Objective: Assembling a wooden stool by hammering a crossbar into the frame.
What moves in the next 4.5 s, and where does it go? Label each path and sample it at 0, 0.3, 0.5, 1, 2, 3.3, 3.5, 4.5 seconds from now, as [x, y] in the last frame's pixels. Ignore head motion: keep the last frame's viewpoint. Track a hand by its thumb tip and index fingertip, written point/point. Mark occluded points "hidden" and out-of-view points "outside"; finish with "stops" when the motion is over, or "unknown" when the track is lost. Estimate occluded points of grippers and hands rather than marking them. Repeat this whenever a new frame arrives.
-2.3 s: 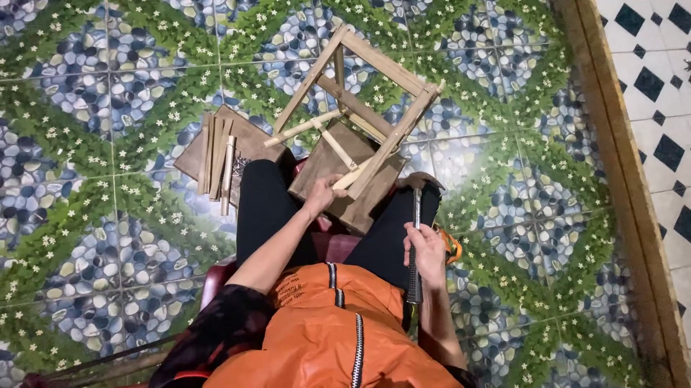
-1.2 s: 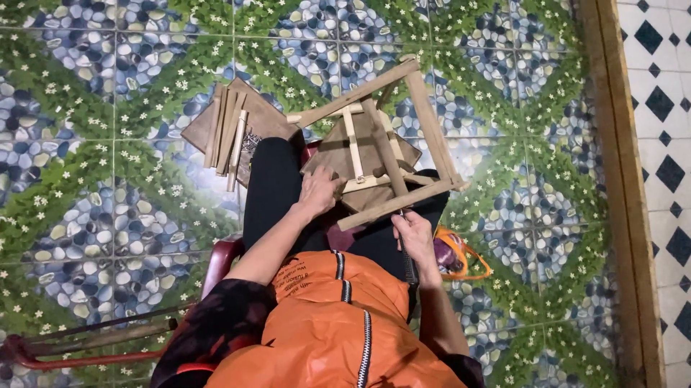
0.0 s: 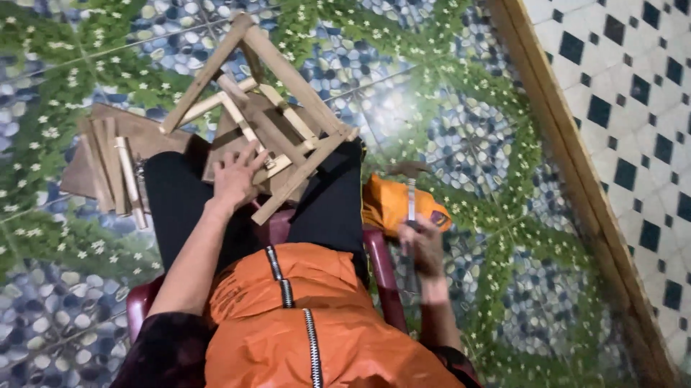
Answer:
wooden stool frame: [259, 116] [265, 122] [276, 118] [277, 115] [280, 117] stops
claw hammer: [411, 210] [355, 205] [323, 193] [317, 185] [311, 188] [314, 184] [313, 184] [327, 188]
left hand: [262, 190]/[265, 154] [260, 190]/[264, 153] [259, 183]/[266, 150] [254, 181]/[264, 146] [266, 188]/[267, 150] [276, 187]/[281, 173] [276, 187]/[280, 173] [275, 176]/[282, 160]
right hand: [410, 222]/[402, 222] [350, 223]/[350, 219] [318, 205]/[323, 207] [316, 198]/[326, 205] [316, 207]/[325, 207] [331, 206]/[335, 208] [320, 204]/[333, 209] [331, 208]/[340, 210]

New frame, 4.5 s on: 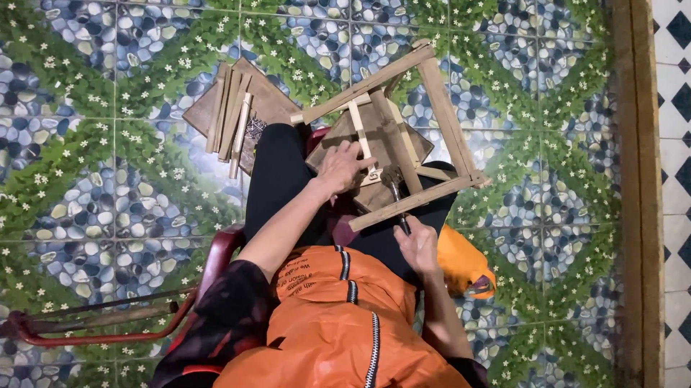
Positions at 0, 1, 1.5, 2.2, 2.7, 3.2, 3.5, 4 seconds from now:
wooden stool frame: [390, 129] [391, 130] [390, 134] [405, 124] [406, 124] [406, 133] [399, 132] [399, 134]
claw hammer: [401, 209] [409, 211] [409, 211] [432, 218] [433, 222] [455, 216] [454, 231] [410, 233]
left hand: [357, 177]/[370, 165] [353, 185]/[371, 159] [364, 192]/[371, 153] [387, 180]/[385, 150] [361, 127]/[376, 135] [380, 139]/[382, 140] [360, 132]/[371, 132] [350, 126]/[381, 125]
right hand: [396, 228]/[404, 234] [402, 228]/[409, 225] [401, 228]/[408, 232] [422, 229]/[424, 222] [422, 233]/[426, 225] [437, 231]/[441, 223] [431, 251]/[449, 244] [400, 254]/[409, 241]

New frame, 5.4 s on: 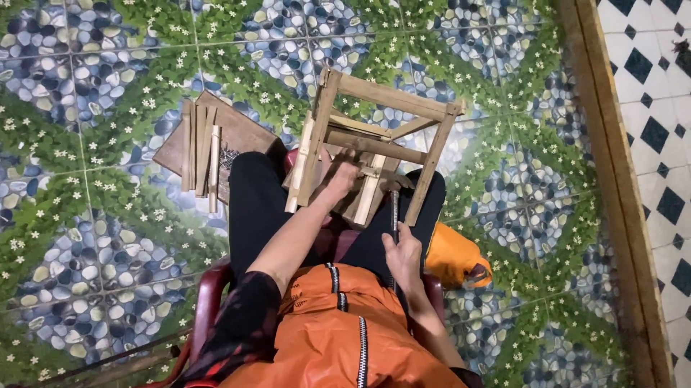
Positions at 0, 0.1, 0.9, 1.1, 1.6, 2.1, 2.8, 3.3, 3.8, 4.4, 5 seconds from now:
claw hammer: [395, 218] [391, 217] [384, 222] [389, 219] [404, 205] [478, 205] [395, 209] [372, 221] [363, 222] [360, 223] [384, 228]
left hand: [316, 144]/[343, 154] [315, 143]/[343, 155] [332, 153]/[357, 164] [338, 155]/[360, 166] [347, 159]/[361, 171] [350, 161]/[359, 173] [323, 149]/[338, 167] [339, 141]/[348, 165] [332, 145]/[347, 162] [328, 150]/[346, 159] [317, 138]/[344, 160]
right hand: [387, 236]/[395, 228] [383, 233]/[391, 225] [386, 236]/[378, 230] [384, 229]/[378, 232] [394, 216]/[389, 224] [485, 223]/[484, 222] [391, 223]/[389, 233] [374, 236]/[374, 247] [370, 241]/[375, 251] [366, 242]/[372, 251] [381, 249]/[383, 257]

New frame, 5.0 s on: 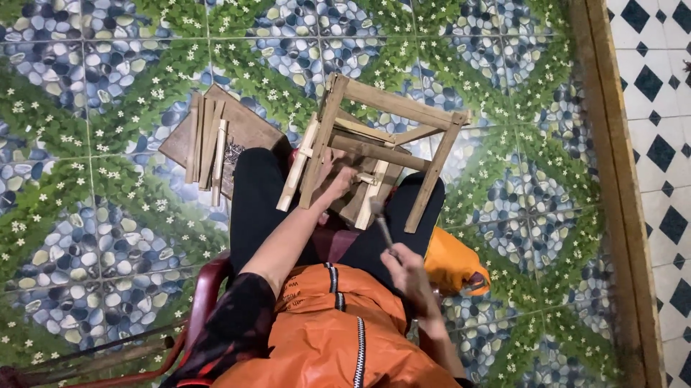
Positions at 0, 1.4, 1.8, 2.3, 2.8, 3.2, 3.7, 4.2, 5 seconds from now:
wooden stool frame: [373, 147] [345, 149] [345, 148] [348, 151] [360, 147] [375, 147] [377, 141] [377, 148] [377, 151]
claw hammer: [385, 234] [478, 279] [474, 274] [496, 253] [431, 251] [475, 255] [399, 204] stops
orange bag: [457, 264] [450, 260] [448, 256] [480, 253] [441, 235] stops
left hand: [323, 140]/[349, 163] [349, 178]/[352, 182] [353, 180]/[359, 169] [360, 184]/[355, 189] [367, 179]/[363, 185] [362, 155]/[374, 163] [367, 186]/[356, 165] [369, 187]/[364, 167] [367, 214]/[362, 200]
right hand: [382, 254]/[383, 263] [462, 274]/[467, 269] [459, 270]/[462, 267] [482, 254]/[481, 255] [423, 270]/[424, 271] [449, 279]/[453, 250] [397, 226]/[399, 201] [393, 226]/[400, 208] [395, 225]/[403, 207]

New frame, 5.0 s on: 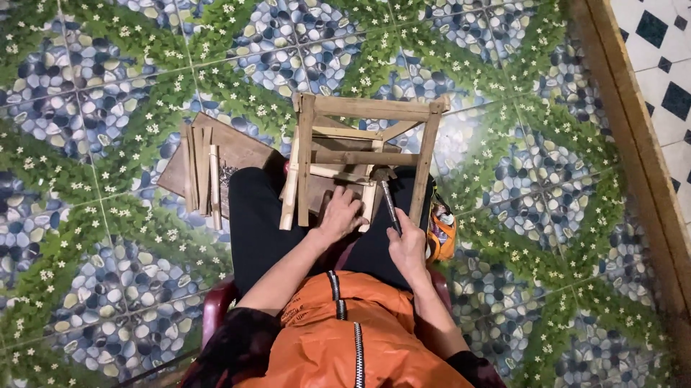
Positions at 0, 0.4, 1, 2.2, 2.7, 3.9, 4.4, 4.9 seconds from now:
left hand: [363, 221]/[355, 208] [364, 238]/[367, 205] [362, 204]/[357, 175] [355, 181]/[356, 177] [357, 183]/[358, 182] stops

